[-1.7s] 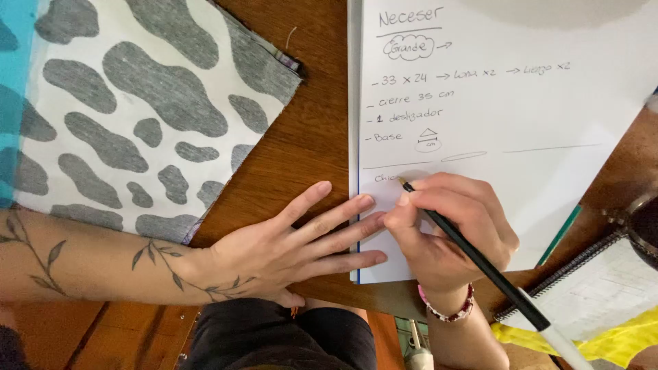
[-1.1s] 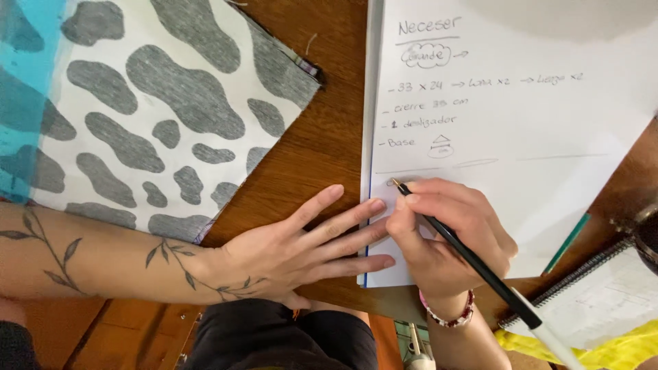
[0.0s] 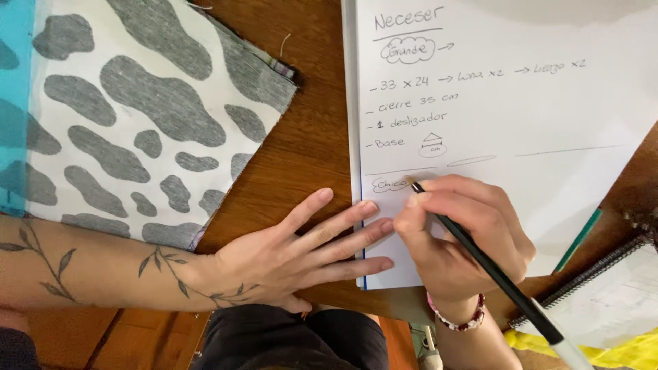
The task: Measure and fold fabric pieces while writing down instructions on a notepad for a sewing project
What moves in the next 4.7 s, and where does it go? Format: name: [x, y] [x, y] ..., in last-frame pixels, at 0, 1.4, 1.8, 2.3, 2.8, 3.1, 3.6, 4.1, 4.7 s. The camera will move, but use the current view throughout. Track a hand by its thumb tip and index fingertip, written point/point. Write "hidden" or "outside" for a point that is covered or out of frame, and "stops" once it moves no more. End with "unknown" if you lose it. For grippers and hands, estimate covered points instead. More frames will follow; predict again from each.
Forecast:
black pen with white cap: [512, 290] [540, 292] [534, 295] [652, 339] outside [530, 334] [547, 320] [566, 304] [611, 356]
left hand: [306, 317]/[394, 266] [306, 319]/[395, 267] [307, 320]/[396, 267] [316, 328]/[396, 274] [301, 339]/[386, 296] [299, 349]/[372, 311] [294, 327]/[351, 323] outside outside
right hand: [422, 186]/[428, 197] [443, 190]/[454, 201] [440, 193]/[451, 203] [490, 228]/[504, 259] [540, 239]/[562, 256] [547, 280]/[519, 275] unknown

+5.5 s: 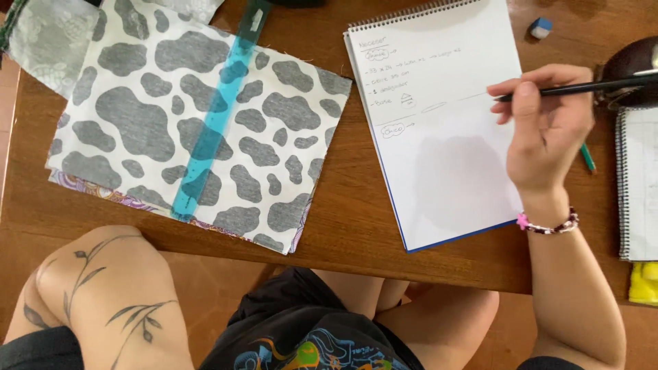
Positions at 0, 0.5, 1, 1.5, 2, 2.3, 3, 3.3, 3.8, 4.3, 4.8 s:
black pen with white cap: [588, 87] [471, 123] [462, 131] [475, 128] [472, 142] [469, 147] [474, 153] [474, 153] [470, 156] [481, 157] [472, 168]
left hand: [402, 331]/[404, 321] [383, 301]/[417, 242] [376, 257]/[421, 220] [377, 253]/[422, 217] [380, 254]/[420, 217] [379, 255]/[421, 217] [378, 256]/[420, 221] [378, 256]/[419, 221] [378, 254]/[418, 221] [382, 240]/[418, 216] [386, 236]/[419, 211]
right hand: [529, 82]/[531, 81] [396, 148]/[402, 143] [384, 140]/[386, 137] [390, 142]/[392, 138] [390, 147]/[390, 146] [388, 149]/[387, 147] [393, 159]/[394, 157] [392, 161]/[395, 157] [388, 159]/[389, 158] [400, 167]/[400, 164] [393, 165]/[394, 166]

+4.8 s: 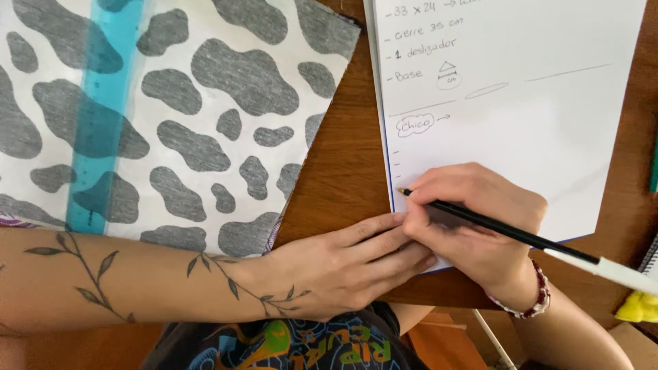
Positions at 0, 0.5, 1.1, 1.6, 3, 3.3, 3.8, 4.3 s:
black pen with white cap: [543, 243] [570, 219] [561, 227] [584, 219] [588, 221] stops
right hand: [413, 190]/[415, 197] [429, 175]/[434, 179] [428, 174]/[428, 178] [438, 176]/[443, 178] [451, 169]/[456, 170] [451, 169]/[461, 171] [454, 174]/[461, 175] [456, 169]/[469, 169]

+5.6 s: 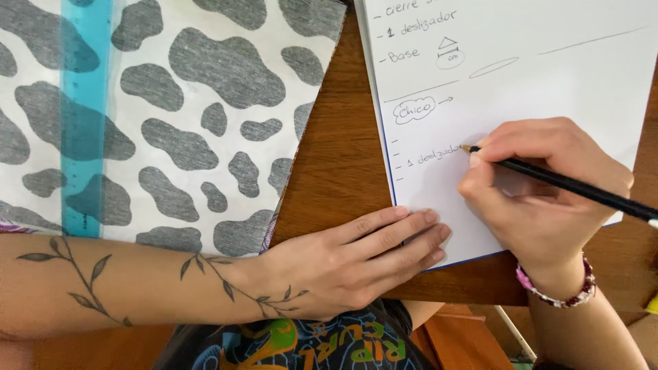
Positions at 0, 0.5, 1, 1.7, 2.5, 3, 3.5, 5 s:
black pen with white cap: [615, 201] [590, 233] [565, 237] [571, 239] [585, 231] [609, 217] stops
right hand: [475, 147]/[486, 152] [436, 188]/[447, 188] [420, 178]/[425, 185] [426, 180]/[436, 182] [443, 175]/[451, 179] [470, 171]/[479, 174] [465, 167]/[473, 172] [467, 173]/[476, 180]

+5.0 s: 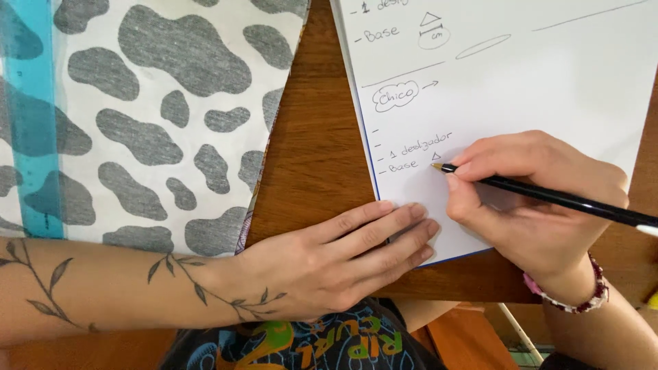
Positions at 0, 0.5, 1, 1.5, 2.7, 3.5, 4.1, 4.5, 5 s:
black pen with white cap: [602, 211] [603, 211] [610, 194] [589, 219] [592, 219] [472, 66] stops
green pencil: hidden hidden hidden hidden hidden outside [541, 237] [513, 224] [529, 225]
left hand: [381, 278]/[432, 246] [382, 274]/[433, 244] [383, 273]/[433, 243] [383, 272]/[430, 244] [383, 273]/[432, 243] [353, 312]/[432, 265] [355, 301]/[423, 260] [362, 288]/[418, 254] [363, 288]/[422, 255]
right hand: [453, 161]/[462, 168] [456, 158]/[468, 166] [464, 161]/[485, 165] [446, 161]/[458, 169] [455, 157]/[481, 192] outside [467, 184]/[477, 189] [455, 173]/[460, 183] [467, 176]/[473, 185]

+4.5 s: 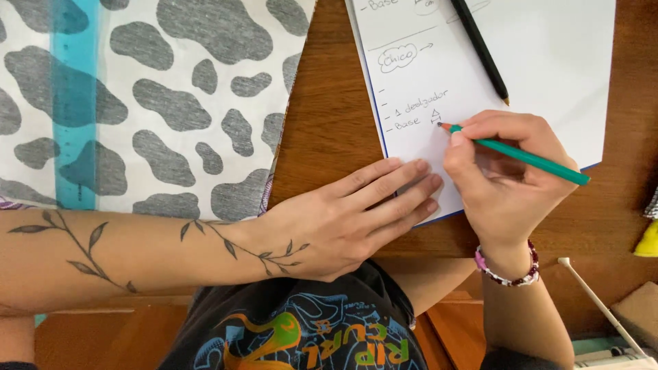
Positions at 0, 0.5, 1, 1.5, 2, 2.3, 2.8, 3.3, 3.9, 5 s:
black pen with white cap: [468, 23] [468, 23] [468, 23] [468, 23] [649, 95] [618, 80] [578, 112] [538, 111] [542, 109] [552, 108]
green pencil: [514, 153] [527, 154] outside [624, 47] [624, 47] [624, 47] [624, 47] [624, 47] [624, 47] hidden
left hand: [384, 238]/[432, 201] [385, 237]/[436, 201] [381, 253]/[438, 206] [375, 268]/[439, 208] [384, 248]/[440, 206] [384, 240]/[436, 204] [378, 244]/[435, 203] [382, 241]/[435, 204] stops
right hand: [459, 125]/[464, 133] [469, 129]/[475, 133] outside [495, 81]/[571, 9] [517, 66]/[558, 57] [467, 80]/[493, 84] [441, 100]/[456, 103] [415, 101]/[421, 97] [421, 102]/[426, 99] [428, 96]/[442, 94]

